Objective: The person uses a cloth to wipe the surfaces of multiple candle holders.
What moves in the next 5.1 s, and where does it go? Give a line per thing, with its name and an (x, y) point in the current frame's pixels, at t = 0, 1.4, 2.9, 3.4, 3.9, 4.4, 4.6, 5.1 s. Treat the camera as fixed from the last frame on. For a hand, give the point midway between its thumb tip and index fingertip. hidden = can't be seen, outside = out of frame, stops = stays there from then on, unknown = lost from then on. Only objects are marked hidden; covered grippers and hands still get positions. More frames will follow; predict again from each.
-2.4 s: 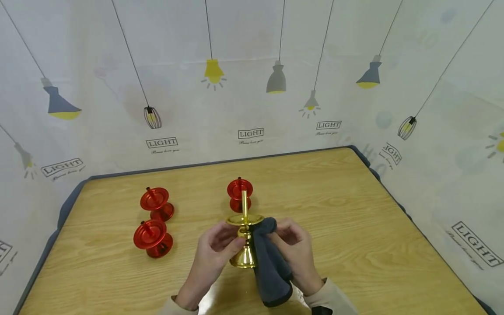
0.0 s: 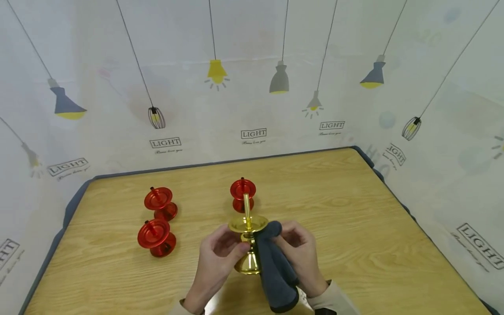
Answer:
gold candle holder: (249, 239) (251, 236) (255, 240) (256, 239) (253, 242) (251, 227) (253, 223) (252, 220)
dark blue-gray cloth: (276, 267) (275, 263) (272, 269) (275, 266) (276, 268) (294, 256) (296, 259) (292, 262)
left hand: (250, 232) (253, 230) (260, 234) (260, 235) (255, 237) (251, 221) (253, 220) (245, 220)
right hand: (271, 231) (274, 231) (275, 235) (274, 234) (276, 233) (304, 231) (306, 233) (302, 235)

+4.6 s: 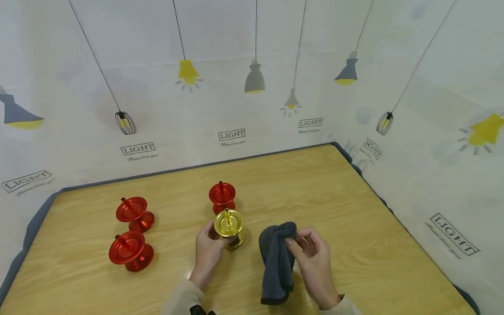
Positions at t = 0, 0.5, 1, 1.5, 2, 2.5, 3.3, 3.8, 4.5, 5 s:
red candle holder: (131, 251) (131, 251) (131, 251) (137, 248) (201, 251) (222, 260) (233, 252) (236, 253) (237, 249) (240, 247)
dark blue-gray cloth: (276, 262) (273, 265) (262, 268) (257, 271) (245, 262) (253, 271) (257, 267) (261, 268) (260, 261) (262, 260)
left hand: (233, 224) (225, 224) (127, 241) (137, 240) (208, 236) (235, 255) (242, 249) (244, 251) (244, 247) (244, 245)
right hand: (286, 234) (282, 237) (270, 238) (265, 240) (255, 228) (251, 239) (258, 230) (259, 230) (262, 226) (262, 225)

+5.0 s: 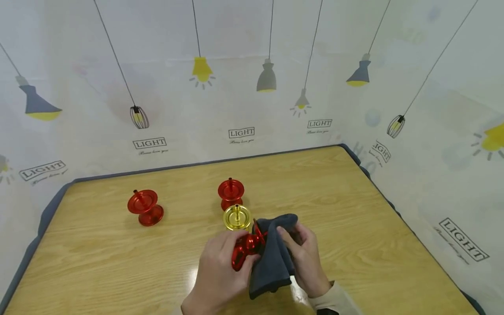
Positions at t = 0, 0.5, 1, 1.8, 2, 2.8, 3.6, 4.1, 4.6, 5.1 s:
red candle holder: (250, 243) (247, 252) (244, 251) (243, 253) (245, 249) (250, 246) (251, 251) (251, 248) (249, 249) (250, 268)
dark blue-gray cloth: (272, 256) (272, 264) (271, 264) (269, 262) (269, 259) (271, 258) (277, 263) (274, 260) (274, 261) (283, 269)
left hand: (255, 242) (254, 245) (253, 248) (251, 247) (252, 246) (253, 243) (260, 249) (255, 246) (258, 249) (258, 253)

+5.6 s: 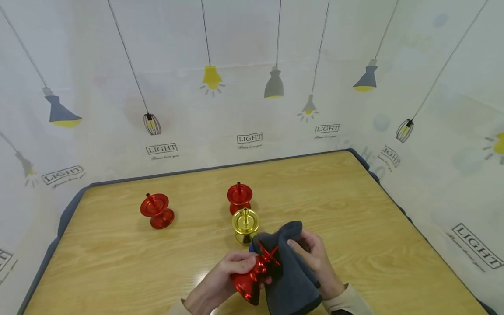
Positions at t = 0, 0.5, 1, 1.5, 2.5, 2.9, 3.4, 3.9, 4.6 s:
red candle holder: (258, 269) (253, 248) (253, 246) (256, 250) (255, 247) (260, 246) (262, 247) stops
dark blue-gray cloth: (291, 271) (277, 259) (275, 257) (276, 250) (277, 257) (281, 247) (282, 252) (282, 258) (283, 258)
left hand: (264, 254) (257, 239) (254, 236) (263, 240) stops
right hand: (284, 229) (274, 230) (272, 225) (273, 227) (272, 223) (277, 223) stops

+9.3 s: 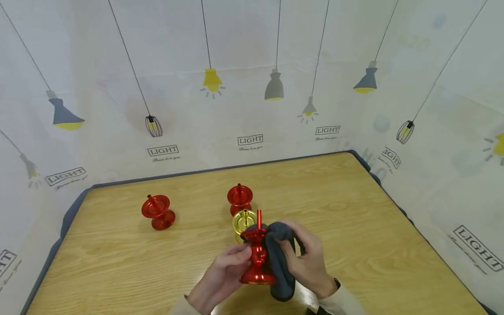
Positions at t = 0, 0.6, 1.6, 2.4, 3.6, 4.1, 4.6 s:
red candle holder: (258, 253) (260, 252) (260, 248) (263, 251) (252, 241) (252, 245) (250, 237)
dark blue-gray cloth: (280, 260) (281, 259) (279, 250) (283, 249) (273, 272) (277, 274) (268, 272)
left hand: (259, 244) (263, 241) (265, 240) (268, 243) (257, 232) stops
right hand: (274, 225) (275, 226) (276, 224) (277, 228) (272, 238) stops

